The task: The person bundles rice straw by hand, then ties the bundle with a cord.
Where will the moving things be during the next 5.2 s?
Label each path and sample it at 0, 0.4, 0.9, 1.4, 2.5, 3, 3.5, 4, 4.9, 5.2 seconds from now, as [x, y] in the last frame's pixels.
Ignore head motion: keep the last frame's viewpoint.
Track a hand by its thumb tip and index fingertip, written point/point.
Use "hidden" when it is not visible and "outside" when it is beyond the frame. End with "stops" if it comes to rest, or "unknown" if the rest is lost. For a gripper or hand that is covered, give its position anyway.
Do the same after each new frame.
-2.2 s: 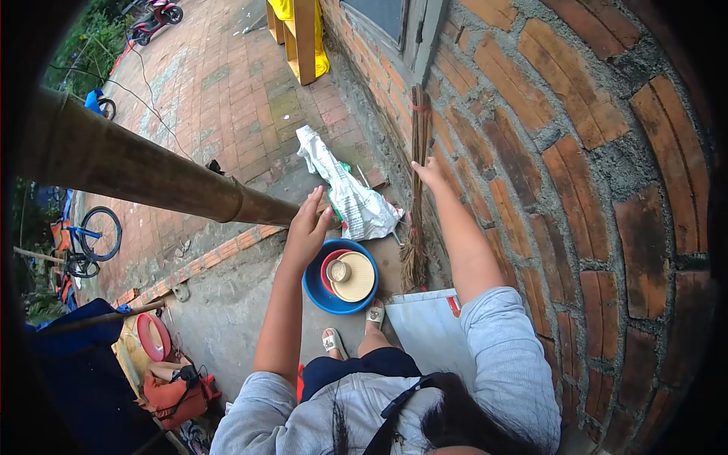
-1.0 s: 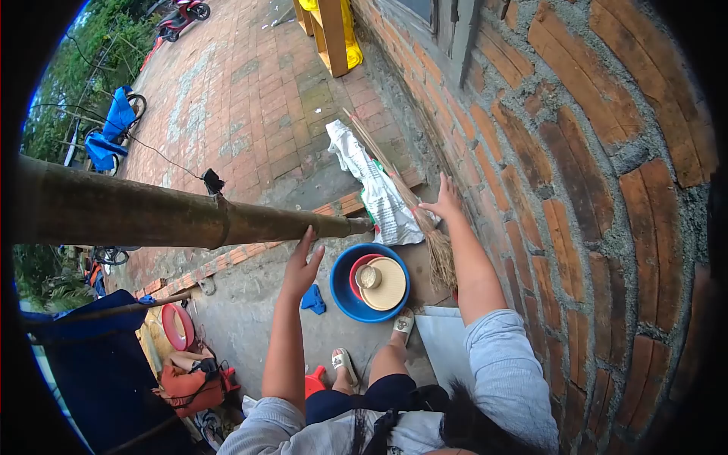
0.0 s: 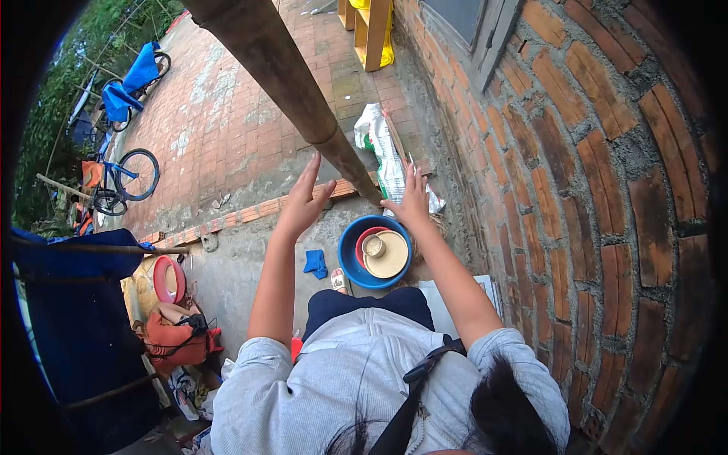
straw broom tied with red cord: [400, 157] [400, 157] [400, 157] [400, 157] [400, 157] [429, 168] [428, 177] [446, 170] [441, 227] [347, 276]
left hand: [334, 183]/[317, 156] [352, 176]/[356, 146] [356, 196]/[371, 165] [358, 181]/[368, 160] [426, 201]/[416, 205] [426, 199]/[416, 198] [426, 203]/[420, 202] [436, 240]/[429, 225] [455, 225]/[450, 214] [413, 267]/[411, 257]
right hand: [386, 203]/[415, 165] [414, 232]/[449, 207] [397, 307]/[437, 297] [394, 238]/[417, 205] [442, 209]/[459, 202] [451, 210]/[466, 202] [452, 218]/[466, 211] [443, 179]/[467, 172] [436, 247]/[439, 247] [406, 269]/[421, 257]

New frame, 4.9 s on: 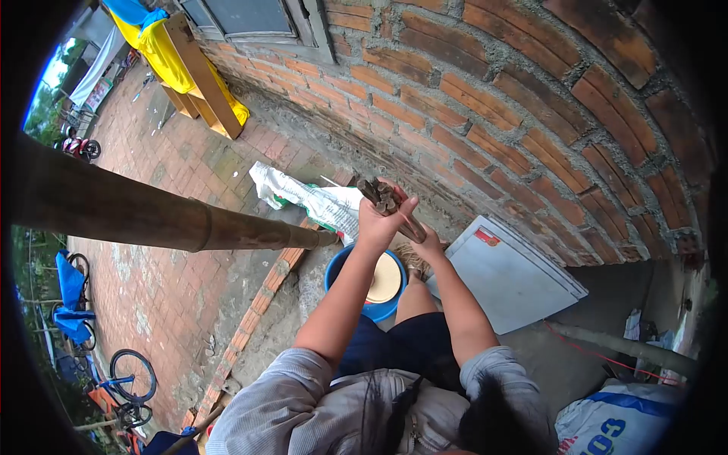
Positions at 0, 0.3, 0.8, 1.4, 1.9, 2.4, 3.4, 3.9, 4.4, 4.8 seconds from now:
straw broom tied with red cord: [404, 222] [398, 277] [293, 353] outside [225, 454] [292, 415] [458, 444] [427, 451] [457, 434] [419, 445]
left hand: [414, 202]/[399, 196] [412, 284]/[400, 276] [157, 342]/[106, 242] unknown
right hand: [413, 236]/[416, 233] [405, 283]/[408, 258] [319, 340]/[311, 307] outside [237, 448]/[224, 448] [308, 404]/[304, 413] [450, 430]/[450, 436] [427, 444]/[428, 451] [452, 425]/[452, 432] [419, 441]/[416, 446]

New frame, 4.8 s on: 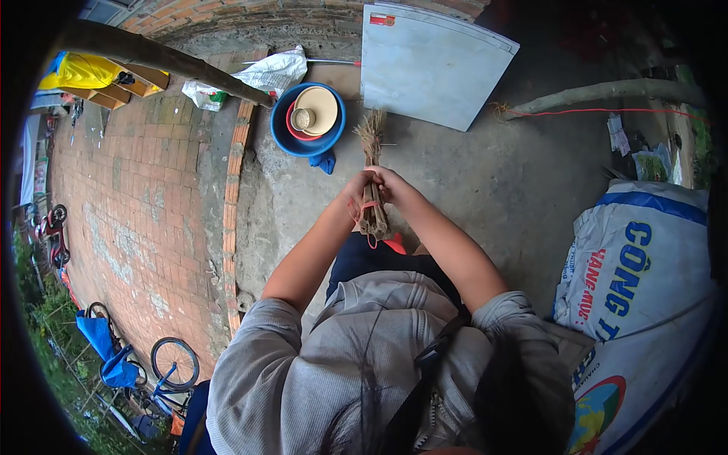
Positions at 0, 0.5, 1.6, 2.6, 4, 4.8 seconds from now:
straw broom tied with red cord: [372, 176] [433, 184] [434, 175] [480, 218] [480, 220] [338, 205]
left hand: [382, 179]/[385, 181] [438, 189]/[439, 193] [407, 172]/[413, 176] [486, 229]/[486, 234] [485, 226]/[485, 228] [337, 202]/[339, 204]
right hand: [369, 170]/[369, 179] [422, 184]/[418, 189] [415, 164]/[413, 169] [477, 215]/[473, 218] [480, 213]/[476, 219] [331, 195]/[334, 200]

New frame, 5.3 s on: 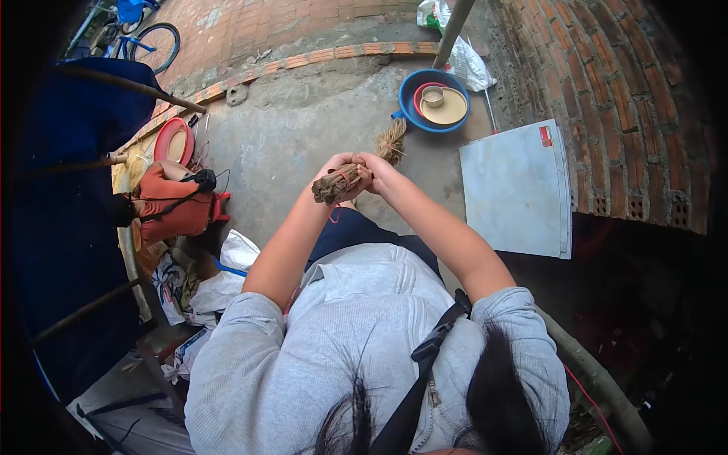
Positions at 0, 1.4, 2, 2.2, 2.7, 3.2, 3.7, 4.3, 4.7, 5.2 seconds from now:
straw broom tied with red cord: [366, 166] [326, 115] [347, 152] [376, 185] [435, 259] [415, 296] [435, 241] [425, 240] [427, 150] [439, 154]
left hand: [361, 160]/[362, 165] [333, 111]/[332, 112] [351, 152]/[350, 155] [387, 186]/[387, 190] [435, 261]/[434, 266] [421, 292]/[419, 293] [440, 250]/[440, 249] [427, 234]/[425, 236] [428, 150]/[429, 155] [442, 152]/[442, 156]
right hand: [358, 156]/[351, 161] [330, 121]/[324, 126] [343, 154]/[340, 160] [376, 190]/[372, 195] [439, 251]/[431, 256] [416, 283]/[415, 278] [428, 242]/[433, 233] [424, 230]/[420, 230] [430, 144]/[424, 148] [436, 144]/[428, 140]

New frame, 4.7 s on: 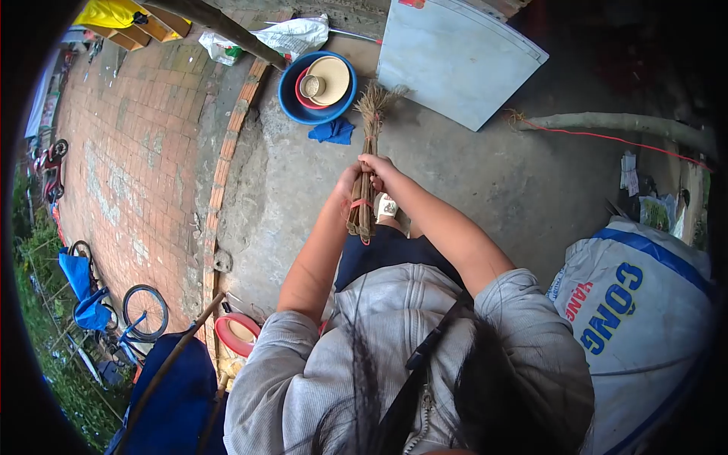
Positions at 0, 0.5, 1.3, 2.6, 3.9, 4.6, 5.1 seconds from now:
straw broom tied with red cord: [367, 165] [377, 148] [381, 135] [413, 139] [506, 223] [567, 275] [572, 221]
left hand: [369, 167]/[374, 168] [377, 143]/[382, 147] [381, 122]/[389, 116] [405, 143]/[414, 139] [504, 217]/[510, 219] [568, 281]/[567, 283] [576, 228]/[574, 232]
right hand: [363, 156]/[364, 163] [366, 143]/[357, 150] [381, 136]/[387, 142] [404, 131]/[403, 136] [520, 220]/[517, 227] [565, 269]/[559, 269] [566, 215]/[561, 216]

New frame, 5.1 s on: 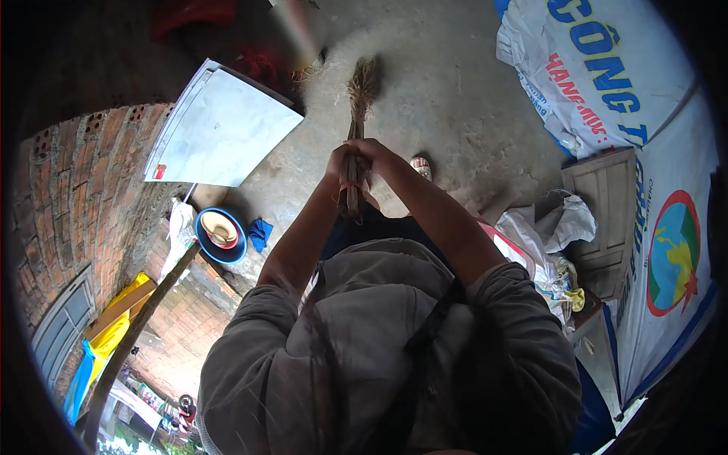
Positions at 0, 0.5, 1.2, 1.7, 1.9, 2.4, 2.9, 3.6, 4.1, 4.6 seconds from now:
straw broom tied with red cord: [356, 139] [456, 120] [446, 35] [490, 27] [435, 13] [481, 24] [407, 116] [370, 129] [337, 125] [320, 73]
left hand: [359, 146]/[364, 151] [452, 120]/[455, 128] [462, 42]/[462, 45] [488, 23]/[491, 27] [440, 19]/[447, 22] [483, 28]/[488, 29] [411, 110]/[418, 108] [363, 135]/[366, 135] [333, 119]/[340, 114] [313, 78]/[315, 75]
right hand: [350, 141]/[348, 148] [449, 123]/[443, 126] [464, 43]/[461, 49] [478, 30]/[474, 32] [435, 22]/[434, 22] [472, 32]/[472, 39] [402, 114]/[410, 119] [365, 141]/[366, 152] [331, 131]/[337, 136] [319, 92]/[323, 88]

